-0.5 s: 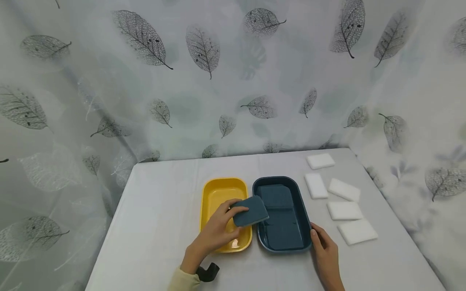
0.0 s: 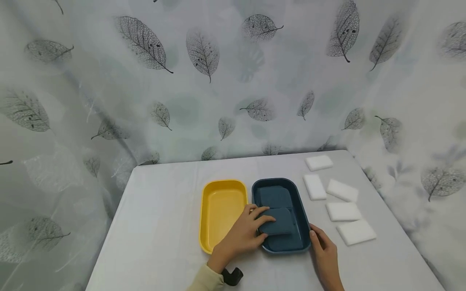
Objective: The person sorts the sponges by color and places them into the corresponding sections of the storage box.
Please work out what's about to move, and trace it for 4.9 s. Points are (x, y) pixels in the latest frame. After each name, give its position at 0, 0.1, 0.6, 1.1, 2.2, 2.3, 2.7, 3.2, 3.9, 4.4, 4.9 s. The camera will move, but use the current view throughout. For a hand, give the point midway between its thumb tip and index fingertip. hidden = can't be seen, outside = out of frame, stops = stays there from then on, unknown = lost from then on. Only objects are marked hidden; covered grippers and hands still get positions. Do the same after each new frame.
white sponge: (356, 232) (356, 232) (356, 232) (356, 232) (356, 232) (356, 232) (356, 232) (353, 233) (347, 230) (287, 217) (246, 220)
left hand: (273, 227) (275, 228) (276, 230) (278, 231) (202, 224) (202, 225) (203, 226) stops
right hand: (312, 226) (312, 227) (312, 228) (313, 229) (344, 227) (346, 227) (345, 231) (352, 231) (346, 226) (287, 217) (244, 224)

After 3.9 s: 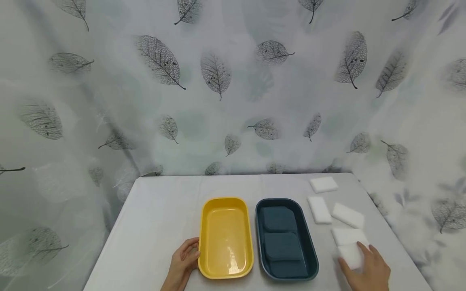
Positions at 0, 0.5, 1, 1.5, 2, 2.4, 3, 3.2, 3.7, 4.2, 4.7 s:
white sponge: (355, 255) (294, 238) (252, 238) (223, 239) (215, 226) (216, 222) stops
right hand: (354, 251) (292, 238) (249, 242) (221, 243) (215, 230) (215, 227) (217, 226) (217, 224) (233, 213) (291, 199) (317, 209)

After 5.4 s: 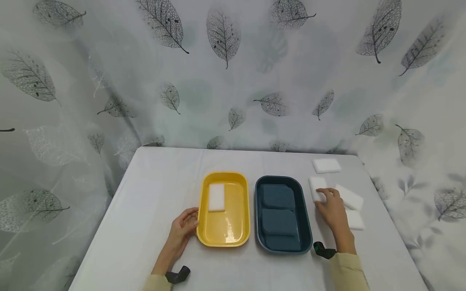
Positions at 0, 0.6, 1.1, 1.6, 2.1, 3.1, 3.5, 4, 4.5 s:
white sponge: (318, 189) (318, 188) (317, 182) (313, 181) (285, 181) (243, 188) (238, 189) (234, 191) (235, 194)
right hand: (320, 197) (322, 196) (320, 191) (315, 192) (288, 194) (245, 201) (239, 201) (234, 203) (233, 204)

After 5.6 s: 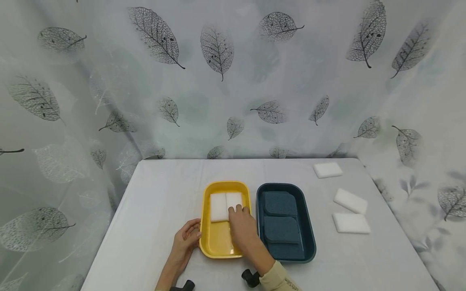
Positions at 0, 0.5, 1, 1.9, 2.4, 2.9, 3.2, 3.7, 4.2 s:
right hand: (236, 217) (236, 208) (260, 200) (333, 203) (368, 212) (359, 217) (356, 223) (357, 227) (358, 230)

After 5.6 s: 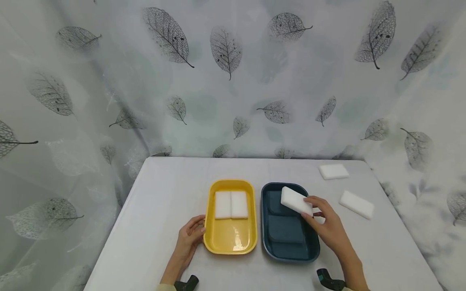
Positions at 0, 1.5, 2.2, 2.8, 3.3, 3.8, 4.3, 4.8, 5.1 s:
white sponge: (297, 202) (230, 200) stops
right hand: (305, 207) (239, 202) (237, 204) (238, 202) (257, 188) (289, 178) (325, 182) (351, 195) (357, 198)

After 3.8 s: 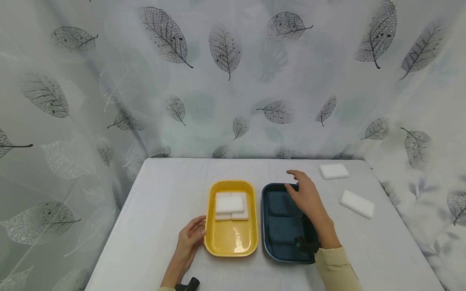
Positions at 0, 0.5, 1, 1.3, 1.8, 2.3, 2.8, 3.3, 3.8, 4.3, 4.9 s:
white sponge: (357, 204) (357, 204) (357, 204) (354, 204) (354, 205) (349, 202) (329, 195) (300, 194) (266, 211) (241, 221) (227, 231)
right hand: (289, 179) (325, 183) (351, 195) (358, 198) (362, 204) (357, 203) (335, 196) (306, 195) (270, 211) (245, 223) (232, 232)

